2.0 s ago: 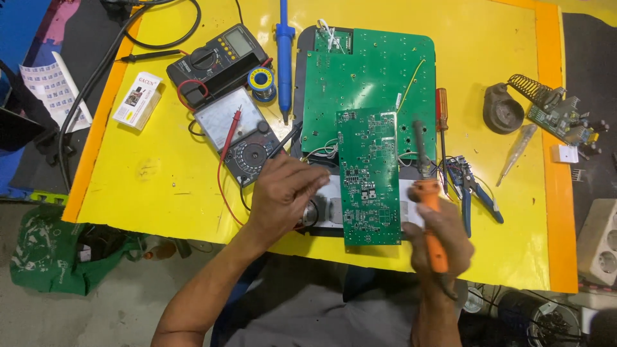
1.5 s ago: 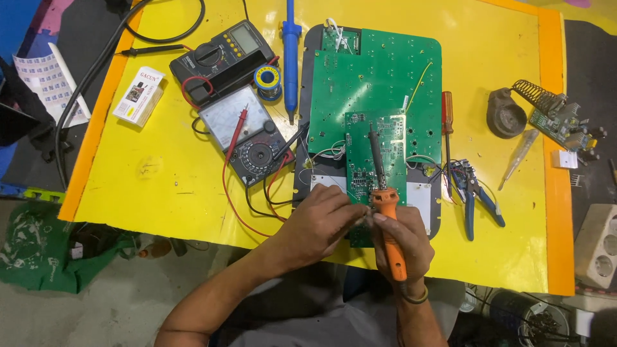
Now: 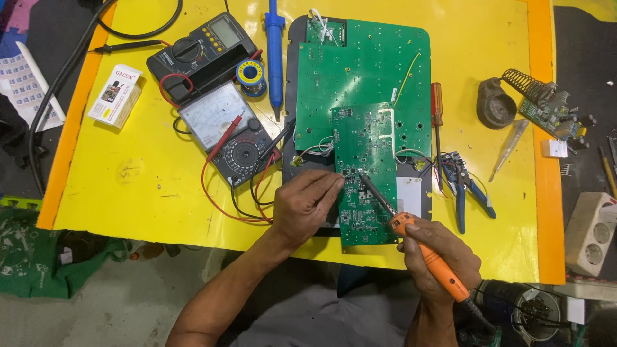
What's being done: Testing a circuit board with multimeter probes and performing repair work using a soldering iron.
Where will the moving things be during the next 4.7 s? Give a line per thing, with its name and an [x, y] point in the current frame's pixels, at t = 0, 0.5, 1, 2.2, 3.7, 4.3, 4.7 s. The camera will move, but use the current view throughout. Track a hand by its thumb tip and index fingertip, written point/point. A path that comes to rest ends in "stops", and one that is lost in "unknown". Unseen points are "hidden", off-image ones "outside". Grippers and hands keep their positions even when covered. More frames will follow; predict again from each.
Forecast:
orange-handled soldering iron: [407, 228] [406, 227] [409, 223] [412, 219] [411, 217] [385, 234] [375, 235]
right hand: [409, 239]/[415, 227] [408, 236]/[413, 225] [413, 228]/[420, 218] [416, 227]/[422, 215] [415, 224]/[420, 212] [375, 247]/[385, 235] [360, 247]/[373, 235]

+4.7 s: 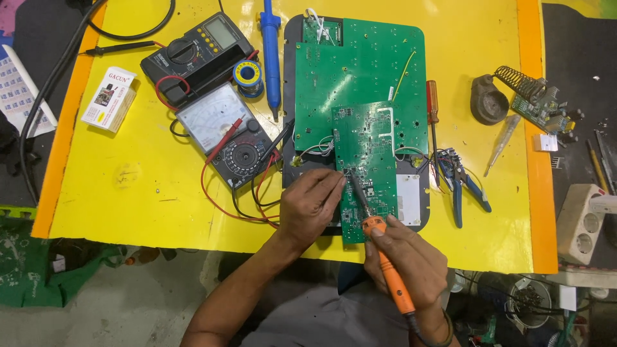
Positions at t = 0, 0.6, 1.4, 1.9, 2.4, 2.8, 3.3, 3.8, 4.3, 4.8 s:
orange-handled soldering iron: [377, 233] [360, 235] [356, 231] [360, 235] [363, 234] [362, 234] stops
left hand: [343, 182]/[342, 174] [342, 177]/[343, 168] [335, 172]/[339, 170] [338, 175]/[339, 166] stops
right hand: [362, 245]/[374, 234] [342, 250]/[353, 237] [339, 245]/[349, 230] [345, 254]/[357, 239] [349, 252]/[360, 236] [348, 253]/[361, 237] [347, 250]/[360, 235] [341, 247]/[354, 233] stops

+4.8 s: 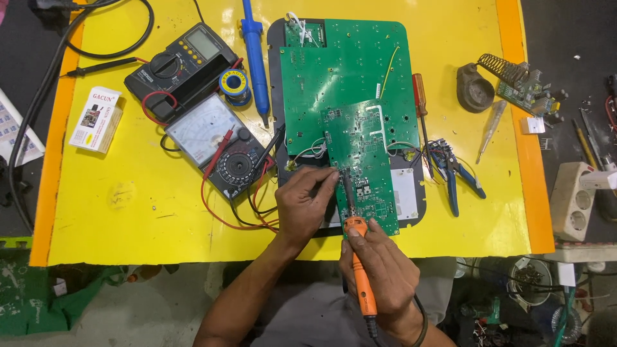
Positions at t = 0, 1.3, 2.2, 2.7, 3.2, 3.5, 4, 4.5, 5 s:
orange-handled soldering iron: [357, 232] [366, 232] [361, 232] [363, 232] [369, 230] [376, 231] [372, 232] [364, 235] [364, 237]
right hand: [342, 249]/[352, 234] [356, 247]/[369, 232] [349, 247]/[365, 233] [350, 247]/[367, 232] [359, 241]/[383, 229] [369, 251]/[392, 231] [362, 250]/[380, 232] [351, 254]/[365, 239] [352, 254]/[364, 238]

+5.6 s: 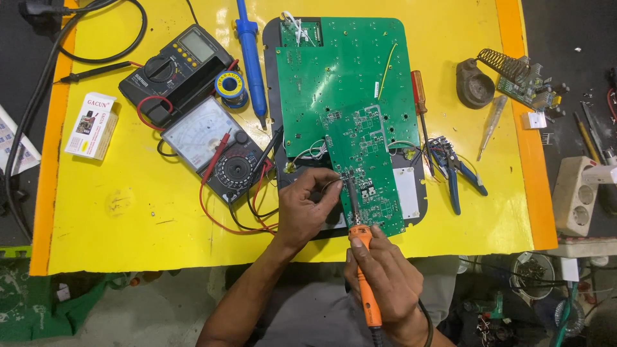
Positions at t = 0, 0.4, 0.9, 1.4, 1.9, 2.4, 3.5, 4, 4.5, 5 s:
orange-handled soldering iron: [361, 240] [358, 242] [354, 244] [351, 244] [355, 246] [365, 239] [378, 241] [418, 214] [426, 203] [443, 190]
narrow green circuit board: [362, 173] [362, 173] [364, 173] [364, 173] [364, 174] [364, 174] [365, 174] [365, 175] [379, 170] [385, 169]
left hand: [339, 186]/[338, 178] [341, 187]/[332, 174] [341, 186]/[333, 176] [342, 187]/[333, 176] [340, 187]/[333, 176] [340, 187]/[334, 177] [340, 188]/[336, 177] [342, 182]/[338, 181] [362, 178]/[358, 176] [365, 181]/[363, 177]
right hand: [345, 260]/[355, 244] [344, 260]/[350, 244] [336, 262]/[344, 245] [339, 258]/[341, 246] [341, 264]/[347, 248] [352, 255]/[360, 240] [369, 266]/[389, 249] [362, 236]/[409, 217] [370, 228]/[418, 202] [411, 216]/[436, 188]

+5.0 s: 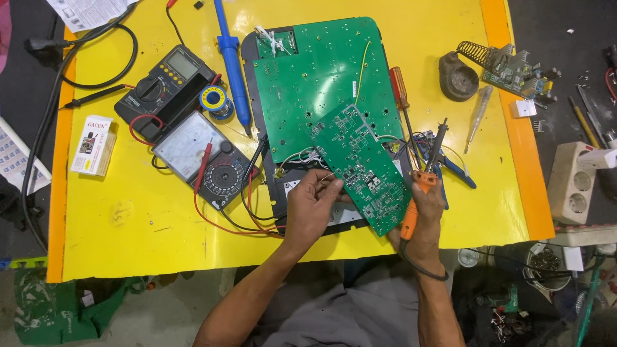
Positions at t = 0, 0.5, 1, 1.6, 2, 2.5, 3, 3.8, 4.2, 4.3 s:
orange-handled soldering iron: [422, 186] [384, 216] [392, 203] [393, 233] [387, 229] stops
left hand: [340, 182]/[340, 178] [358, 224]/[358, 218] [355, 219]/[355, 211] [330, 172]/[326, 169] stops
right hand: [395, 213]/[413, 184] [361, 236]/[376, 226] [373, 218]/[385, 211] [388, 253]/[397, 238] [381, 248]/[388, 234] [380, 249]/[390, 235] [382, 247]/[389, 233] stops

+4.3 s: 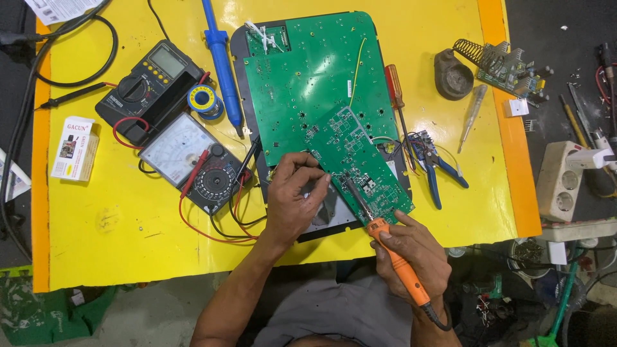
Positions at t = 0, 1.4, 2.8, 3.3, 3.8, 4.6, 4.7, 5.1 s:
orange-handled soldering iron: [382, 232] [376, 233] [361, 240] [361, 240] [388, 232] stops
left hand: [328, 176]/[323, 175] [335, 177]/[333, 185] stops
right hand: [378, 253]/[384, 237] [369, 252]/[374, 238] [352, 263]/[349, 245] [351, 263]/[351, 246] [387, 251]/[391, 236] [392, 250]/[394, 230] stops

